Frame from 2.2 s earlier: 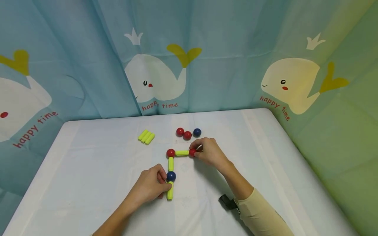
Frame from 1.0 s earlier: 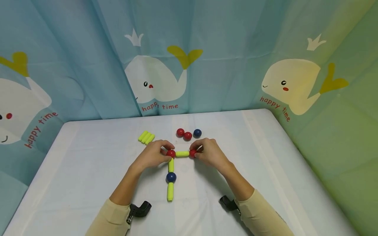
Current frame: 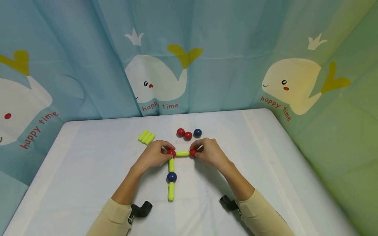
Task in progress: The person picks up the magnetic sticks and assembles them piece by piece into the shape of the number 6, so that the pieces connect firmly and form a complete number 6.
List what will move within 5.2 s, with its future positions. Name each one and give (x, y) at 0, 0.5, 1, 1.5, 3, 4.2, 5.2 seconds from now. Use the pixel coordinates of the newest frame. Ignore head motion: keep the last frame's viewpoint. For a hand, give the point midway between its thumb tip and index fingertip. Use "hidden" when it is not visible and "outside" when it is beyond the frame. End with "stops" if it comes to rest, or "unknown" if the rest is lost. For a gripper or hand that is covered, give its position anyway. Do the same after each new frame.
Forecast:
blue magnetic ball: (197, 133) (197, 133) (197, 133) (199, 134) (188, 166) (172, 210) (172, 207)
right hand: (200, 153) (204, 141) (206, 131) (206, 133) (196, 168) (179, 212) (178, 210)

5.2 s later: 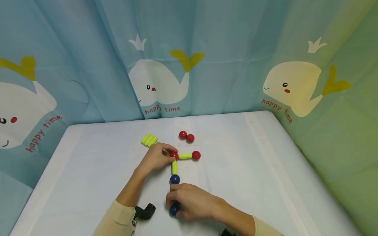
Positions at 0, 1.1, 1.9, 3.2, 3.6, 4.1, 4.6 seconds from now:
yellow-green magnetic stick: (153, 142) (153, 142) (153, 142) (153, 142) (153, 142) (154, 146) (160, 148)
left hand: (184, 155) (183, 155) (183, 156) (162, 143) (161, 142) (160, 145) (168, 148)
right hand: (181, 213) (184, 185) (203, 154) stops

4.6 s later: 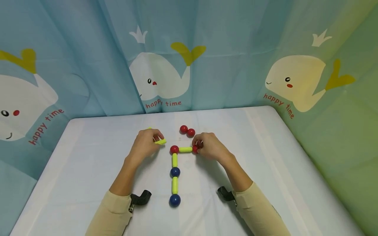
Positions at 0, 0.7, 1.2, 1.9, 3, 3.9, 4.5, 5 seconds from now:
yellow-green magnetic stick: (161, 142) (180, 157) (189, 169) (189, 172) stops
left hand: (169, 142) (190, 158) (200, 169) (200, 171) (199, 171) (167, 136) (158, 134) (158, 136)

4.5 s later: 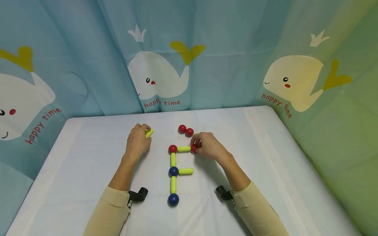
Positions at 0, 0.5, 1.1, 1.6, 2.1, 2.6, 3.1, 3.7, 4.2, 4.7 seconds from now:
yellow-green magnetic stick: (149, 134) (150, 134) (151, 137) (152, 138) (158, 145) (172, 158) (181, 172) (189, 190) (190, 196) (189, 199)
left hand: (157, 134) (157, 135) (158, 135) (158, 139) (166, 145) (180, 159) (189, 174) (197, 190) (198, 197) (197, 199)

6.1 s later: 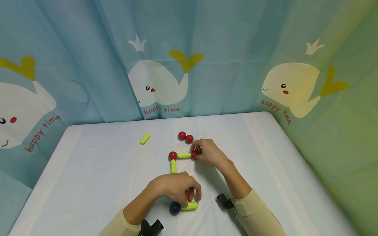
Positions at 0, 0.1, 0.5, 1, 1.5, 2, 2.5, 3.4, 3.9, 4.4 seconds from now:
red magnetic ball: (189, 139) (189, 139) (189, 139) (189, 139) (189, 139) (189, 139) (189, 139) (189, 140) (190, 140) (195, 144)
left hand: (199, 202) (199, 199) (196, 175) (188, 158) (183, 155) stops
right hand: (201, 154) (202, 155) (202, 155) (201, 155) (201, 155) (201, 155) (201, 142) (197, 140) (196, 139) (201, 145)

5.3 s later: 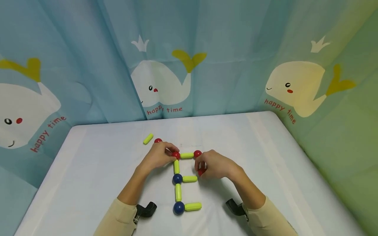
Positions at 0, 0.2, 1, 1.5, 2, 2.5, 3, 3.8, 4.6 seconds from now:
right hand: (207, 174) (207, 177) (204, 179) (204, 179) (203, 178) (203, 178) (204, 177) (202, 180) (202, 179)

